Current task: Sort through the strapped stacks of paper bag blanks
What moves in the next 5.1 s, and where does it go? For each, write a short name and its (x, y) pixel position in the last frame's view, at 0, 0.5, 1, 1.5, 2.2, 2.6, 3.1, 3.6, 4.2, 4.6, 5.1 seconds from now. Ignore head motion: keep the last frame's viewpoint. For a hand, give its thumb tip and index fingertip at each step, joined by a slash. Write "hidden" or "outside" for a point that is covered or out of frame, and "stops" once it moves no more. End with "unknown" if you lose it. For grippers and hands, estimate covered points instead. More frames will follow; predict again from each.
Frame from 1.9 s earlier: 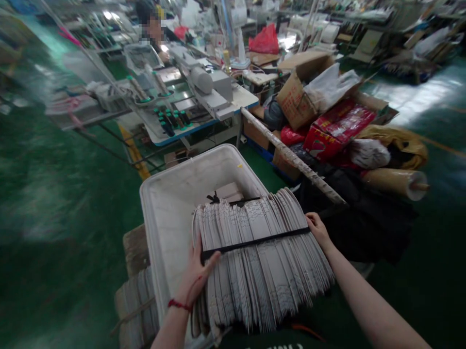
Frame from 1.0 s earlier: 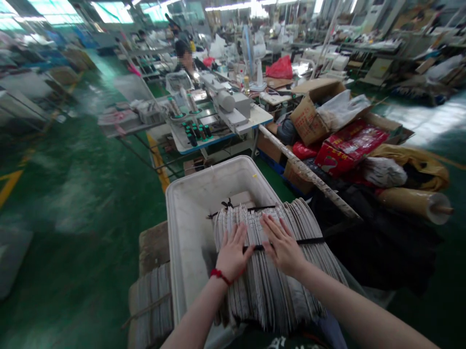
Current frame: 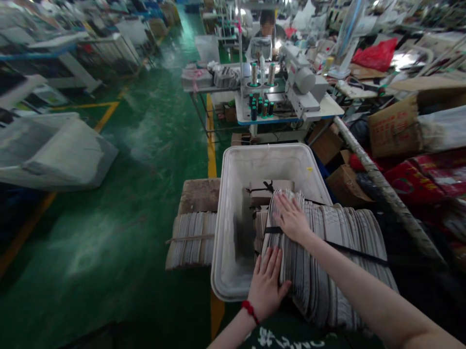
large black-strapped stack of paper bag blanks: (325, 259) (324, 257) (322, 253) (320, 248) (331, 252) (337, 254) (327, 250) (318, 240) (312, 232) stops
left hand: (288, 280)/(281, 252) (294, 279)/(284, 247) (285, 260)/(284, 241) (304, 240)/(311, 224) (315, 244)/(320, 228) (289, 235)/(277, 218) (260, 210)/(260, 210) (271, 202)/(269, 199) (272, 204)/(268, 205) stops
right hand: (279, 208)/(278, 191) (271, 226)/(273, 208) (298, 223)/(295, 206) (397, 254)/(393, 245) (362, 235)/(378, 224) (338, 225)/(339, 206) (280, 214)/(274, 203) stops

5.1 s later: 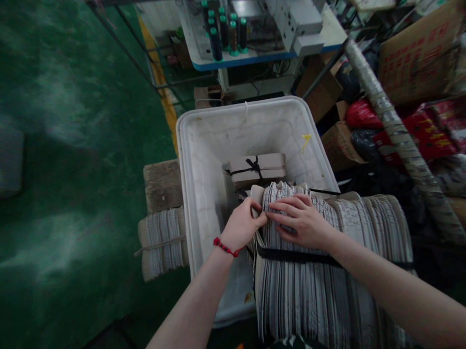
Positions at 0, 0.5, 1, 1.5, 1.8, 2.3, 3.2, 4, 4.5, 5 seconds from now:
large black-strapped stack of paper bag blanks: (331, 268) (334, 268) (332, 267) (332, 268) (334, 268) (333, 269) (335, 272) (341, 273) stops
left hand: (264, 215)/(260, 212) (253, 217)/(256, 221) (263, 218)/(261, 216) (257, 220)/(262, 214) (270, 223)/(263, 220) (260, 222)/(262, 217) (263, 224)/(264, 221) (264, 223)/(266, 223) (269, 218)/(267, 224) (264, 225)/(267, 223)
right hand: (279, 227)/(267, 217) (281, 225)/(268, 219) (281, 225)/(267, 219) (286, 225)/(268, 216) (286, 224)/(270, 217) (285, 224)/(271, 217) (289, 225)/(273, 216) (290, 225)/(273, 216) stops

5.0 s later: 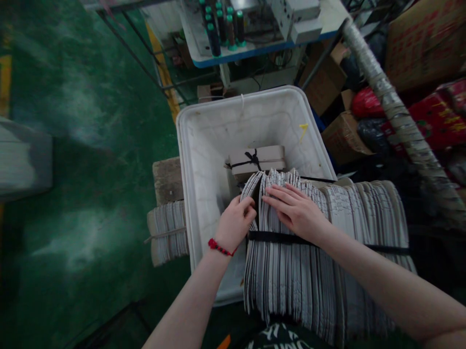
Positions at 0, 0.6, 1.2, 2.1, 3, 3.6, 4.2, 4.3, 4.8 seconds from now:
left hand: (252, 209)/(256, 208) (254, 208)/(255, 198) (257, 206)/(257, 203) (261, 208)/(260, 208) (261, 207)/(260, 207) (265, 208)/(261, 209) (260, 209)/(264, 204) (261, 209)/(264, 208) (263, 209)/(262, 209)

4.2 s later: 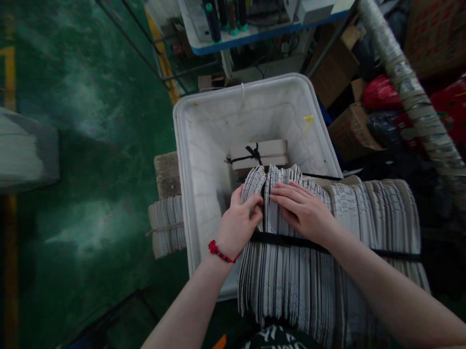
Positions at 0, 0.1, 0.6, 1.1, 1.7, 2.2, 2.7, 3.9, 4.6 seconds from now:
left hand: (257, 208)/(262, 203) (258, 209)/(261, 207) (261, 208)/(260, 208) (263, 208)/(261, 206) (261, 207)/(262, 200) (268, 207)/(263, 204) (268, 207)/(264, 205) (262, 209)/(266, 199) (275, 210)/(269, 208)
right hand: (283, 209)/(268, 199) (283, 209)/(268, 199) (283, 208)/(268, 199) (282, 208)/(269, 199) (286, 211)/(270, 198) (288, 212)/(272, 198) (289, 212)/(273, 198) (289, 213)/(277, 197) (290, 212)/(278, 197)

